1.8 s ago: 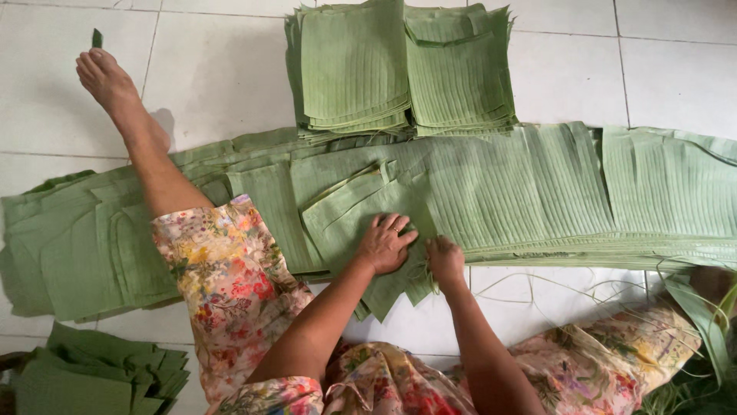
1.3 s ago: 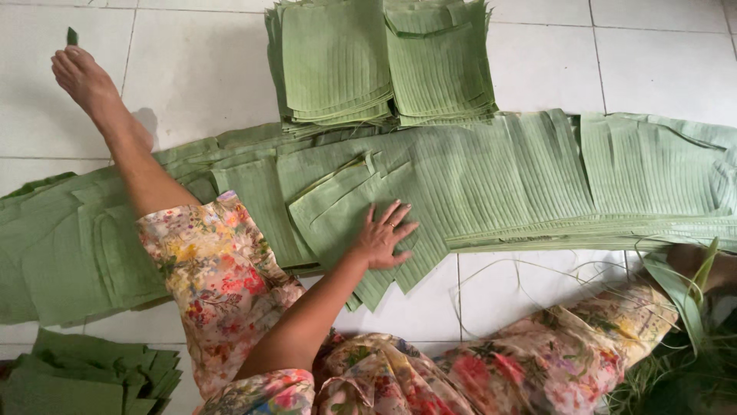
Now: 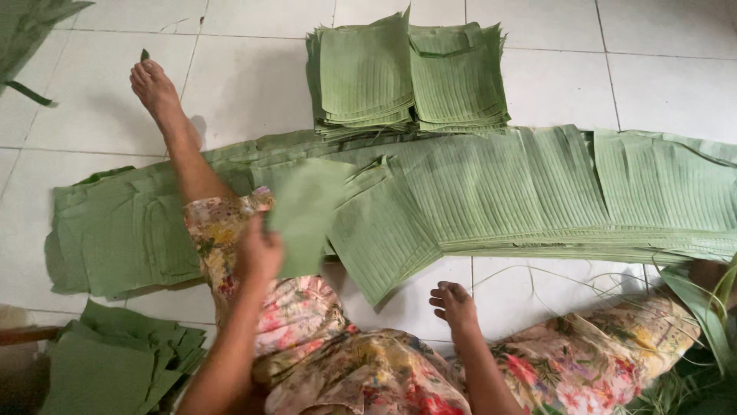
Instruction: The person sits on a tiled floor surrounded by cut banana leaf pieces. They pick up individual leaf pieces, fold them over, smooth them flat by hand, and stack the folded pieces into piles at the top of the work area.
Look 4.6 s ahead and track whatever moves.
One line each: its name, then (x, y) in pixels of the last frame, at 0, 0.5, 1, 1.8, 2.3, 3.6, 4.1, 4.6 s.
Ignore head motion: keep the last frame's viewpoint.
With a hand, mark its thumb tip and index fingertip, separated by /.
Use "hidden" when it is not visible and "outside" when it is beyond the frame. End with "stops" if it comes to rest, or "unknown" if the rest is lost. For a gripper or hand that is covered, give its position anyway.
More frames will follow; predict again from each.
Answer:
bundle of cut banana leaf squares: (383, 233) (383, 233) (368, 236) (434, 300) (428, 261) (452, 72) stops
banana leaf offcut: (305, 216) (91, 367) stops
long banana leaf torn into squares: hidden hidden hidden hidden hidden (517, 190) (519, 184) (524, 205)
left hand: (269, 237)/(261, 219) (132, 56)/(131, 57) (122, 290)/(79, 275) (387, 296)/(387, 278) (377, 277)/(375, 269) (422, 197)/(429, 179) (363, 267)/(351, 220) (368, 265)/(368, 225)
right hand: (443, 288)/(439, 286) (434, 238)/(439, 227) (395, 242)/(405, 234) (443, 306)/(446, 293) (446, 287)/(446, 285) (511, 252)/(521, 244) (548, 215)/(538, 223) outside/(731, 241)

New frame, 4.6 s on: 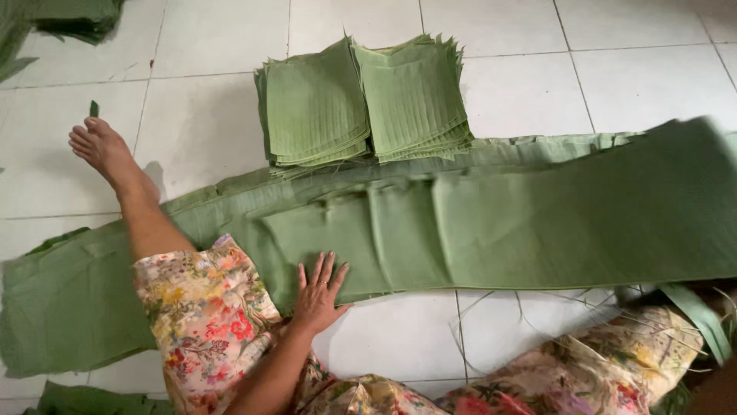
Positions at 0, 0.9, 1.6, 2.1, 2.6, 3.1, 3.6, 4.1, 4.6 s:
long banana leaf torn into squares: (507, 225) (539, 198) (540, 206) (544, 233) (529, 235) (557, 227) (552, 219) stops
torn banana leaf end pieces: hidden hidden (425, 225) (438, 271) (416, 257) (385, 252) (350, 253) (359, 259) (370, 269)
small banana leaf scrap: hidden hidden hidden hidden hidden hidden hidden (383, 247) (429, 286)
left hand: (351, 307)/(345, 264) (358, 310)/(348, 269) (385, 278)/(383, 247) (384, 275)/(382, 244) (406, 287)/(411, 281) (351, 272)/(353, 265) (308, 272)/(301, 277) (333, 266)/(333, 271) (342, 277)/(338, 276)
right hand: (736, 244)/(728, 249) (440, 249)/(431, 251) (408, 286)/(403, 287) (466, 331)/(449, 332) (418, 325)/(413, 328) (484, 295)/(479, 298) (397, 254)/(411, 234) (399, 275)/(403, 267) (430, 303)/(430, 291)

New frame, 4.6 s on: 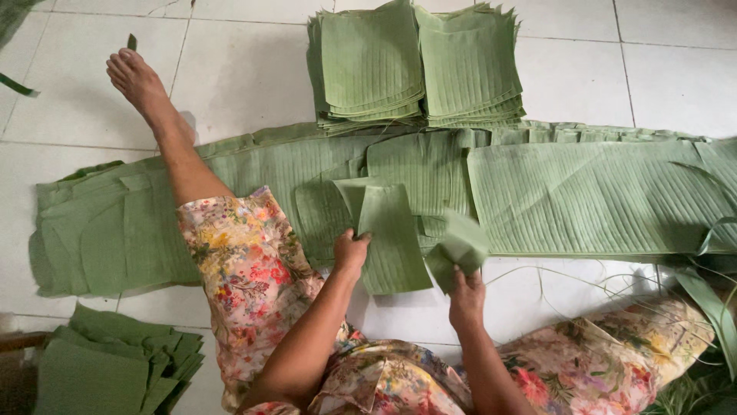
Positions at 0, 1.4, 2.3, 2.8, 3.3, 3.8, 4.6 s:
long banana leaf torn into squares: (593, 199) (594, 199) (496, 188) (483, 179) (494, 184) (507, 217) (443, 190)
torn banana leaf end pieces: (388, 236) (70, 352) (97, 360) stops
left hand: (369, 235)/(364, 235) (117, 105)/(96, 87) (301, 249)/(288, 222) (406, 231)/(415, 213) (414, 236)/(412, 210) (396, 214)/(396, 193) (413, 229)/(422, 211)
right hand: (455, 267)/(456, 257) (516, 248)/(509, 252) (393, 260)/(387, 269) (469, 237)/(462, 243) (476, 260)/(470, 259) (487, 309)/(484, 317) (473, 236)/(469, 241)

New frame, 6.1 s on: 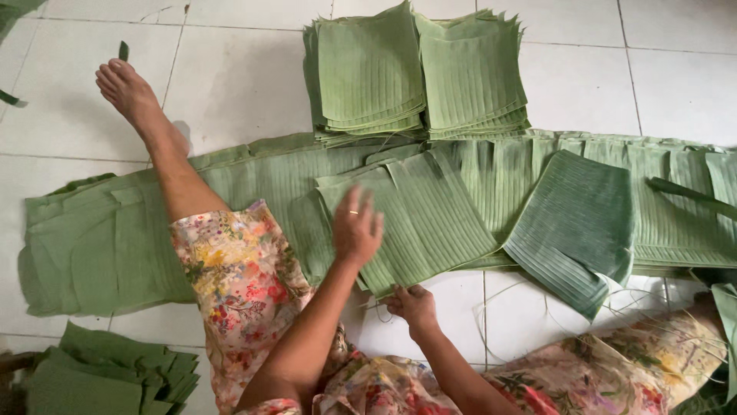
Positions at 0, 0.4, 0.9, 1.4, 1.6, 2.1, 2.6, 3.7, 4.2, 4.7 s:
long banana leaf torn into squares: (415, 219) (410, 219) (415, 219) (379, 232) (384, 224) (377, 249) stops
dark glossy banana leaf piece: (572, 228) (572, 228) (572, 228) (572, 228) (572, 228) (572, 228) (595, 260) hidden hidden hidden
wide banana leaf strip: hidden hidden hidden (454, 234) (535, 255) (423, 241) (385, 221) (368, 224) (319, 216) (65, 376)
square banana leaf piece: hidden hidden hidden hidden hidden hidden hidden (444, 231) (529, 264) (491, 252)
left hand: (374, 219)/(365, 198) (415, 251)/(427, 233) (420, 251)/(431, 232) (421, 252)/(423, 225) (422, 252)/(424, 224) (433, 243)/(433, 238) (372, 224)/(376, 220) (375, 248)/(380, 245) (313, 224)/(325, 224) (93, 78)/(60, 54)
right hand: (395, 288)/(395, 291) (453, 263)/(444, 271) (472, 251)/(466, 257) (487, 290)/(483, 296) (572, 303)/(566, 308) (460, 286)/(456, 292) (533, 272)/(522, 272) (460, 271)/(456, 275) (507, 302)/(501, 306) (499, 301)/(492, 301)

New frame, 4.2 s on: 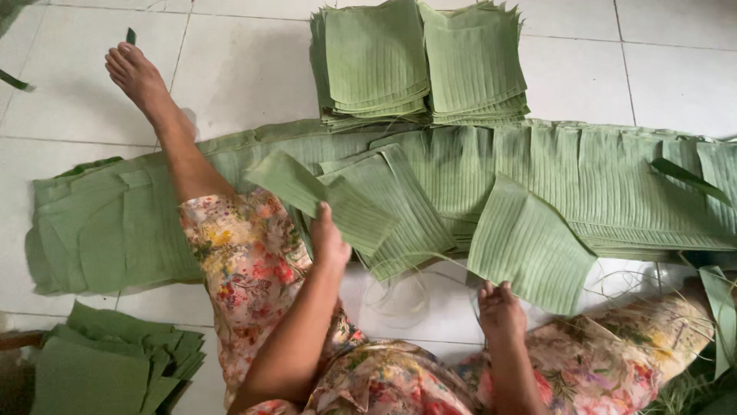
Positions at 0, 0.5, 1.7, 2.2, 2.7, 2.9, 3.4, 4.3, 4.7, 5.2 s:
long banana leaf torn into squares: (397, 207) (397, 207) (373, 204) (375, 203) (378, 211) (377, 215) (377, 213) (379, 214) (381, 217) (421, 228)
wide banana leaf strip: (322, 202) (77, 346) (95, 368) stops
square banana leaf piece: (527, 246) (491, 235) (391, 210) (389, 217) (386, 221) (384, 223) (384, 223) (386, 223) (383, 221) (422, 230)
narrow banana leaf strip: hidden hidden hidden hidden (485, 225) (485, 225) (485, 225) (535, 272) (527, 265) (527, 265)
left hand: (318, 205)/(330, 206) (114, 51)/(83, 26) (406, 233)/(412, 218) (408, 229)/(415, 214) (408, 228)/(415, 206) (408, 228)/(416, 206) (409, 229)/(415, 206) (410, 225)/(413, 204) (348, 246)/(342, 255) (376, 246)/(374, 248)
right hand: (507, 282)/(501, 286) (499, 282)/(491, 283) (420, 252)/(418, 260) (443, 241)/(440, 243) (452, 288)/(441, 284) (409, 305)/(402, 316) (622, 347)/(629, 341) (542, 284)/(545, 283) (449, 227)/(453, 218) (471, 269)/(468, 272)

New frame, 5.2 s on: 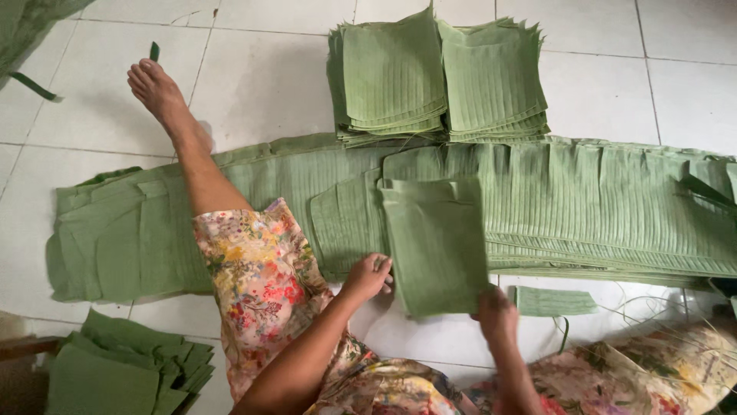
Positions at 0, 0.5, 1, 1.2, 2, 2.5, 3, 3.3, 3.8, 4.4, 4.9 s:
long banana leaf torn into squares: (435, 246) (715, 129) (491, 74) (488, 70) (489, 83) stops
square banana leaf piece: (435, 248) (715, 129) (491, 74) (488, 70) (489, 85) stops
long ribbed banana leaf: (564, 196) (564, 196) (564, 196) (564, 196) (552, 222) (569, 230) (568, 230) (520, 208) (512, 190) (518, 194) (521, 193)
left hand: (388, 263)/(386, 264) (421, 232)/(421, 223) (419, 232)/(418, 223) (416, 229)/(414, 224) (429, 259)/(436, 249) (432, 264)/(443, 253) (401, 192)/(405, 177) (425, 234)/(431, 207) (416, 242)/(426, 222) (427, 262)/(440, 248) (427, 264)/(437, 251)
right hand: (486, 290)/(482, 292) (730, 233)/(735, 225) (532, 103)/(539, 100) (525, 111)/(541, 102) (458, 274)/(453, 281) (475, 289)/(467, 292) (454, 292)/(446, 298) (383, 285)/(377, 297) (374, 310)/(378, 323) (479, 261)/(473, 263) (461, 254)/(459, 263)

